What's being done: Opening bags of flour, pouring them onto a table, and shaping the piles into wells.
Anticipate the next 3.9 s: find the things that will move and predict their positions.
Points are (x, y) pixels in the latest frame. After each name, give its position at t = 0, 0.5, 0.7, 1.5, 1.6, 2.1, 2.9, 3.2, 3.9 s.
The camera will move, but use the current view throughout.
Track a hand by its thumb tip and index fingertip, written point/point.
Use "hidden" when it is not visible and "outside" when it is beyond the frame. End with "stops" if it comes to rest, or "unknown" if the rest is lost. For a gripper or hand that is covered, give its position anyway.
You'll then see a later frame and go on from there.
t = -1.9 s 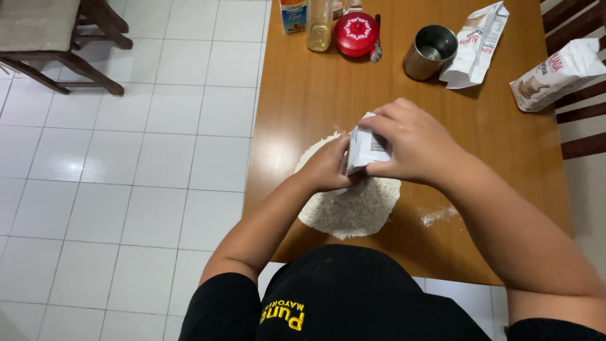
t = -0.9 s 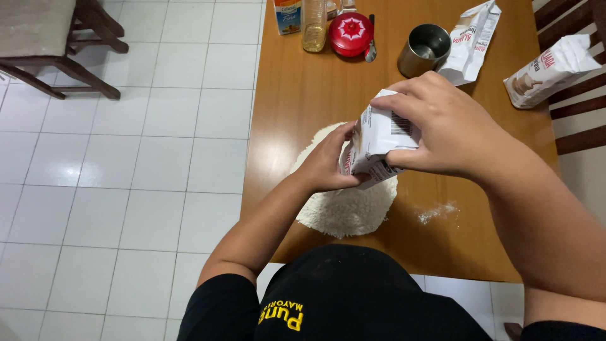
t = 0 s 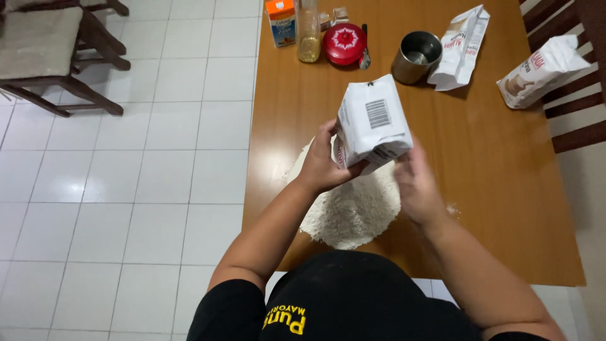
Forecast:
white paper flour bag: (372, 125) (378, 130) (386, 129) (484, 81) (501, 67) (517, 40) (532, 38) stops
white paper flour bag: (540, 73) (540, 73) (540, 73) (540, 73) (540, 73) (540, 73) (514, 130) (518, 184) (496, 178)
left hand: (366, 165)/(342, 122) (373, 167)/(350, 126) (382, 166)/(357, 125) (458, 171)/(421, 141) (459, 181)/(425, 155) (460, 187)/(431, 167) (481, 184)/(462, 159) (526, 181)/(532, 172) (502, 181)/(510, 173)
right hand: (395, 174)/(402, 132) (391, 187)/(380, 153) (384, 192)/(396, 154) (492, 118)/(487, 115) (505, 91)/(500, 89) (508, 72)/(493, 78) (539, 146)/(536, 114) (534, 201)/(528, 177) (527, 188)/(521, 175)

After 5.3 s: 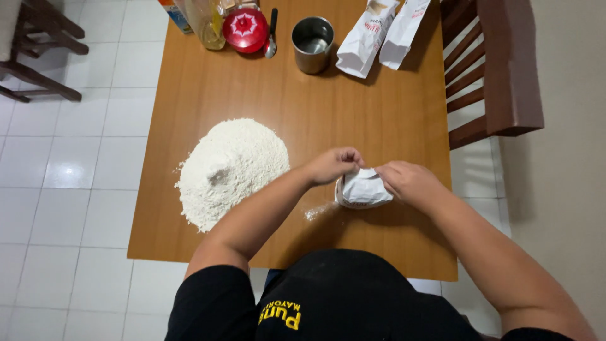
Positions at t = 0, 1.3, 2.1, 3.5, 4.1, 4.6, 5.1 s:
white paper flour bag: (364, 188) (365, 188) (370, 190) (368, 173) (383, 183) (414, 199) (385, 177)
left hand: (359, 169)/(364, 165) (359, 179)/(360, 165) (362, 177)/(361, 175) (368, 204)/(348, 169) (388, 208)/(368, 178) (414, 233)/(416, 223) (327, 209)/(324, 194)
right hand: (380, 180)/(378, 171) (382, 182)/(377, 181) (382, 175)/(380, 175) (411, 148)/(402, 149) (386, 232)/(414, 201) (438, 229)/(472, 194) (397, 205)/(390, 157)

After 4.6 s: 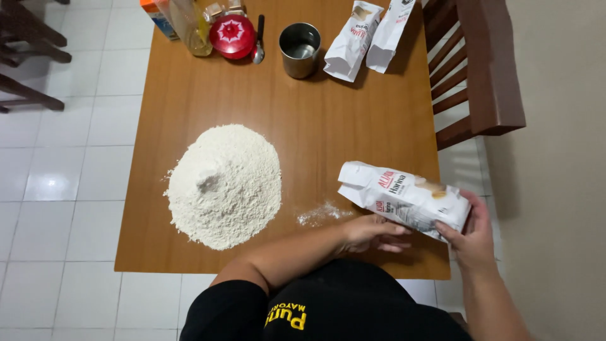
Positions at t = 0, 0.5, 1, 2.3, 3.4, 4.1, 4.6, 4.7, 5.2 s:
white paper flour bag: (405, 198) (375, 177) (356, 166) (362, 157) (364, 147) (363, 143) (371, 137) stops
left hand: (406, 232)/(408, 222) (319, 211)/(316, 196) (319, 209)/(307, 184) (360, 187)/(360, 138) (364, 175)/(361, 133) (365, 174)/(357, 134) (366, 169)/(358, 122) (367, 169)/(356, 124) (369, 165)/(345, 112)
right hand: (429, 227)/(461, 192) (388, 205)/(380, 157) (370, 184)/(355, 147) (372, 176)/(350, 141) (373, 167)/(350, 128) (370, 168)/(356, 108) (376, 165)/(371, 93) (368, 170)/(375, 92) (410, 176)/(390, 123)

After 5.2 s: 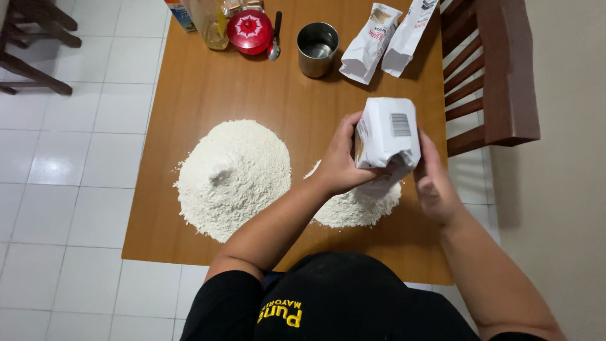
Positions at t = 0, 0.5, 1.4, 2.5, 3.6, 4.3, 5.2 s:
white paper flour bag: (387, 140) (388, 139) (383, 143) (395, 4) hidden hidden hidden
black-handled metal spoon: (276, 37) (276, 37) (276, 37) (276, 37) (279, 55) (301, 97) (301, 97)
left hand: (387, 170)/(367, 116) (391, 173)/(370, 114) (383, 170)/(359, 113) (287, 187)/(276, 167) (167, 186)/(159, 173) (185, 174)/(174, 162) (200, 158)/(193, 144)
right hand: (431, 184)/(411, 130) (434, 171)/(415, 128) (380, 201)/(401, 156) (418, 34)/(424, 31) (272, 88)/(275, 75) (209, 206)/(203, 187) (237, 183)/(229, 168)

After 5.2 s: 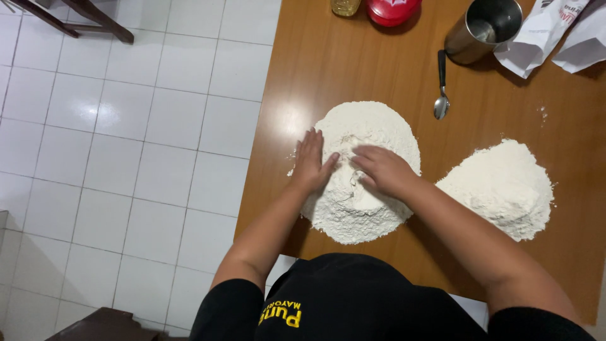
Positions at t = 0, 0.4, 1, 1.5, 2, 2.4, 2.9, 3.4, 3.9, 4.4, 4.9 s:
large mound of white flour: (361, 171) (359, 171) (358, 168) (357, 164) stops
left hand: (340, 154)/(321, 132) (348, 129)/(343, 113) (360, 96)/(364, 89) (346, 109)/(354, 100) (329, 135)/(329, 120) (331, 177)/(314, 160) (322, 181)/(306, 163) (332, 187)/(314, 167) (352, 206)/(349, 200) (371, 173)/(366, 171) (390, 161)/(381, 168)
right hand: (362, 180)/(353, 162) (358, 169)/(350, 159) (354, 159)/(348, 153) (353, 156)/(354, 149) (341, 163)/(343, 163) (336, 182)/(338, 178) (328, 187)/(329, 182) (342, 201)/(348, 202) (357, 199)/(358, 183) (378, 163)/(369, 142) (399, 158)/(403, 141)

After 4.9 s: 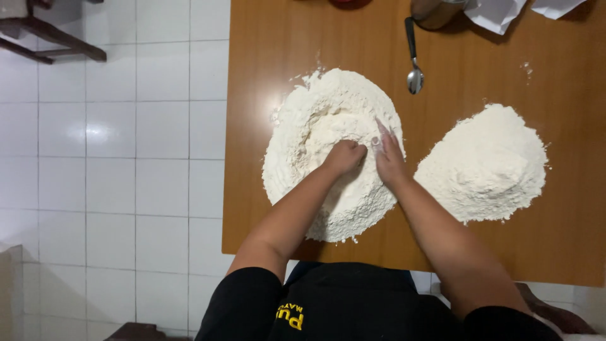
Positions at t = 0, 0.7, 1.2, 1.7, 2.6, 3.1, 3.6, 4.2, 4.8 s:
large mound of white flour: (334, 154) (333, 153) (333, 149) (333, 144) (334, 138) (332, 140) (332, 144) (327, 144) (332, 150)
left hand: (367, 148)/(360, 156) (367, 133)/(361, 141) (360, 124)/(357, 129) (336, 94)/(336, 92) (309, 71)/(314, 87) (295, 86)/(304, 97) (284, 118)/(293, 131) (281, 148)/(289, 159) (296, 102)/(303, 111)
right hand: (375, 144)/(377, 125) (370, 96)/(354, 83) (364, 93)/(348, 84) (338, 140)/(334, 136) (335, 137)/(334, 137) (311, 144)/(312, 142) (302, 168)/(302, 164) (311, 179)/(308, 177) (302, 142)/(301, 133)

